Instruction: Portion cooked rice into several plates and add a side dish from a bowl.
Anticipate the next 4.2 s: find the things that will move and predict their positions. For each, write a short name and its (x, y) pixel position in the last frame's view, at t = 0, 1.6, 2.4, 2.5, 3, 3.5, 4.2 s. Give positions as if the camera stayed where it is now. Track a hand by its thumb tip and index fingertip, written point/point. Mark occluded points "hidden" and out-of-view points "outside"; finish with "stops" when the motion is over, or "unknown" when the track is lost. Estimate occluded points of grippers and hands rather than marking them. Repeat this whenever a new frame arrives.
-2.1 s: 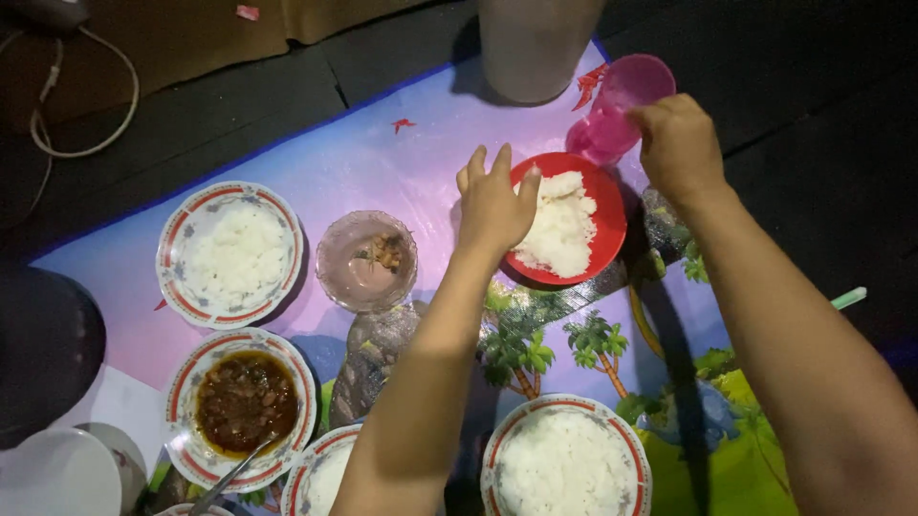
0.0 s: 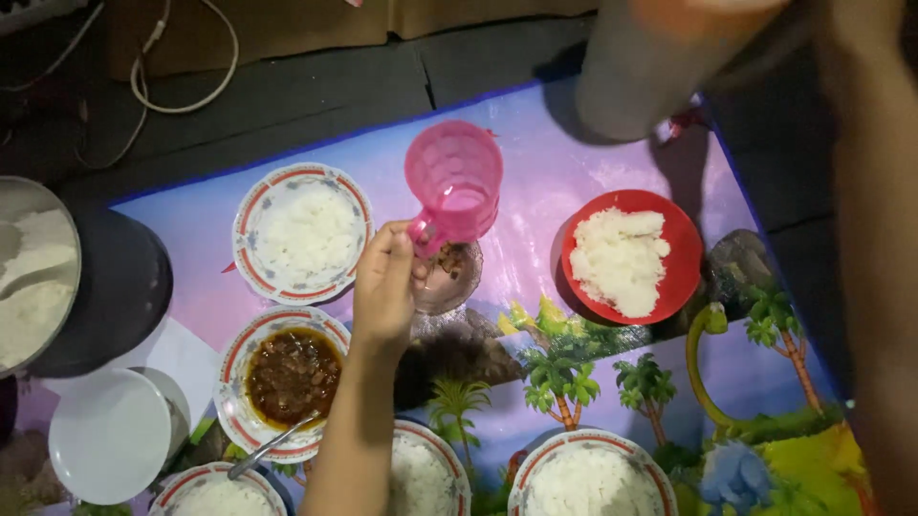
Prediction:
pink plastic cup: (455, 182) (400, 299) (438, 321) stops
water pitcher with peach lid: (667, 60) hidden (621, 333) (619, 333) (616, 332) (625, 328) (637, 334)
left hand: (401, 233)/(425, 231) (353, 347)/(368, 358) (410, 366)/(414, 367) (412, 367)/(418, 371) (413, 363)/(416, 365) (419, 364)/(424, 370) (418, 363)/(421, 362)

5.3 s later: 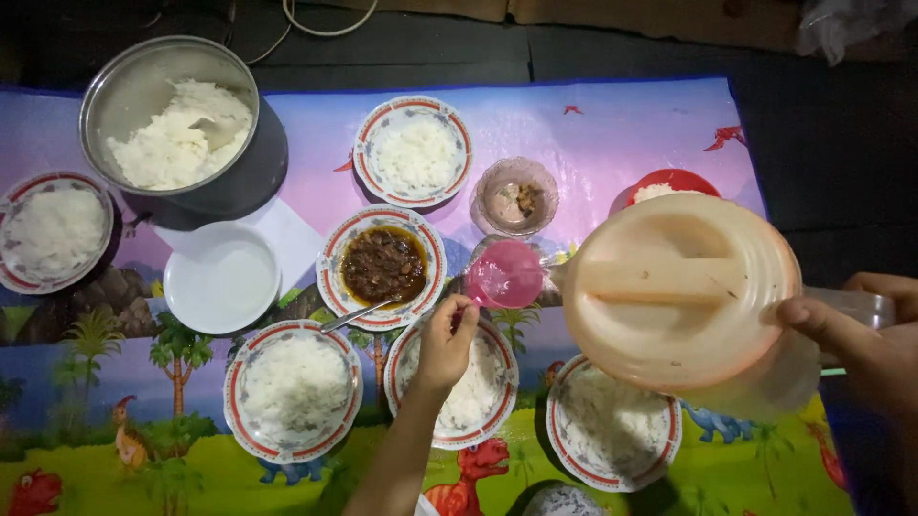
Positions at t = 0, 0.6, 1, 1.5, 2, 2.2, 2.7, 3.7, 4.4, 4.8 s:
right hand: (784, 312)/(814, 332) (781, 315)/(797, 324) (779, 314)/(807, 329) (773, 315)/(810, 339) (771, 313)/(797, 332) (771, 315)/(802, 333) (765, 315)/(798, 337) (766, 319)/(787, 327) (768, 316)/(787, 324) (771, 328)/(780, 322)

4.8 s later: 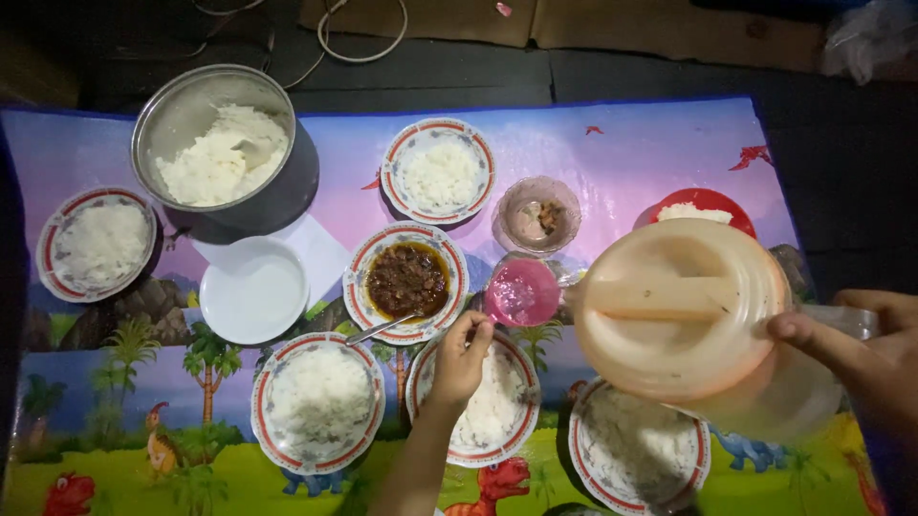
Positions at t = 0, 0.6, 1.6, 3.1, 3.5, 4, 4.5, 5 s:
right hand: (787, 337)/(797, 331) (782, 324)/(815, 342) (776, 322)/(806, 341) (783, 325)/(817, 332) (782, 328)/(813, 338) (778, 328)/(818, 349) (773, 324)/(806, 340) (777, 344)/(785, 332)

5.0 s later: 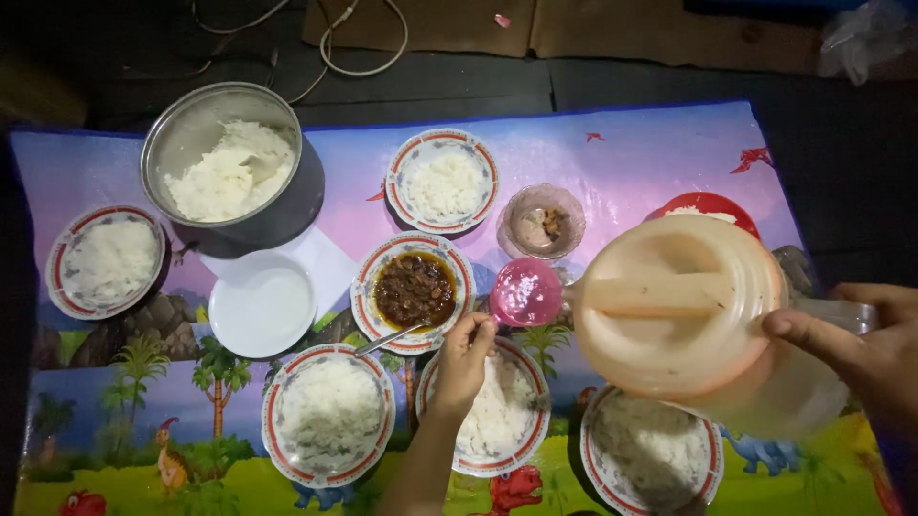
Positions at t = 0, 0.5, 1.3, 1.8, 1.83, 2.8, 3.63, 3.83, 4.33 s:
right hand: (777, 341)/(785, 329) (773, 322)/(802, 334) (760, 320)/(788, 325) (755, 322)/(782, 321) (755, 322)/(784, 323) (749, 323)/(780, 313) (746, 327)/(775, 332) (749, 328)/(774, 327) (758, 333)/(779, 327)

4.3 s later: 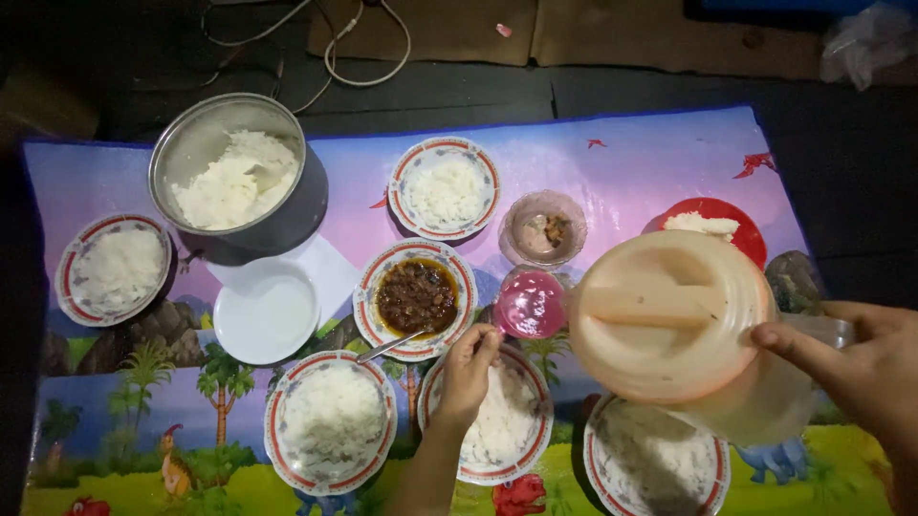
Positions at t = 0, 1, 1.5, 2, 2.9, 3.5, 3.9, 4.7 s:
pink plastic cup: (531, 302) (537, 295) (540, 290) (540, 288) (507, 279) (511, 284) (507, 265) (507, 265)
water pitcher with peach lid: (684, 328) hidden hidden (825, 339) (725, 348) stops
left hand: (495, 334)/(505, 341) (493, 330)/(503, 335) (492, 325)/(501, 327) (493, 323)/(502, 327) (489, 318)/(499, 316) (497, 319)/(504, 322) (485, 326)/(483, 315) (437, 373)/(439, 362)

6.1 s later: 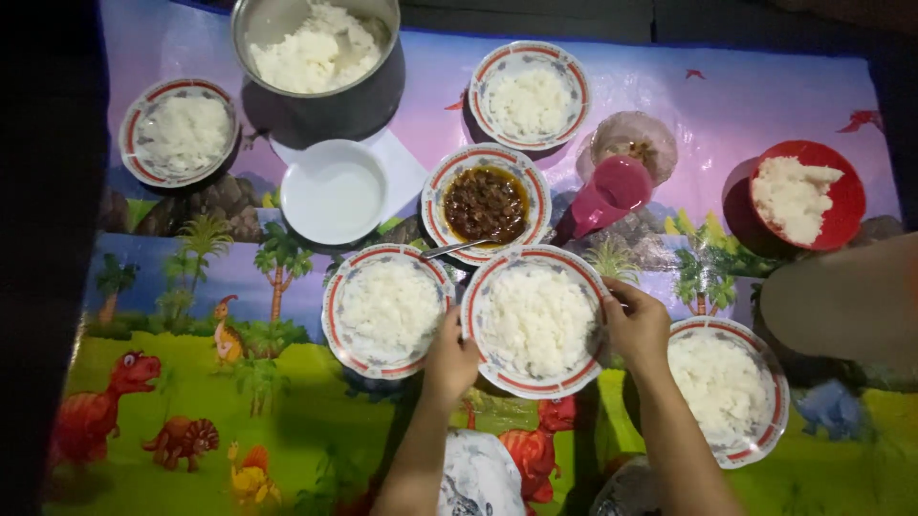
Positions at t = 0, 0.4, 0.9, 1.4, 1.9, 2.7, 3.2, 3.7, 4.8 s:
red-rimmed plate of rice: (536, 321) (438, 309) (286, 299) (224, 305) stops
red-rimmed plate of rice: (389, 311) (389, 311) (389, 311) (389, 311) (381, 313) (415, 319) (417, 318) (412, 320) (407, 296)
metal spoon: (453, 248) (453, 248) (453, 248) (453, 248) (453, 248) (436, 256) (449, 251) (496, 245) (530, 229)
left hand: (468, 338)/(462, 303) (379, 326)/(383, 303) (263, 351)/(263, 321) (215, 364)/(217, 352) (316, 357)/(325, 348) (376, 359)/(390, 350) (378, 360)/(390, 351) (372, 363)/(384, 353) (368, 348)/(382, 337)
right hand: (608, 297)/(606, 280) (525, 282)/(523, 263) (435, 272)/(428, 260) (490, 290)/(487, 285) (472, 315)/(471, 308) (450, 268)/(455, 245) (441, 261)/(440, 250) (521, 248)/(524, 238) (559, 253)/(556, 248)

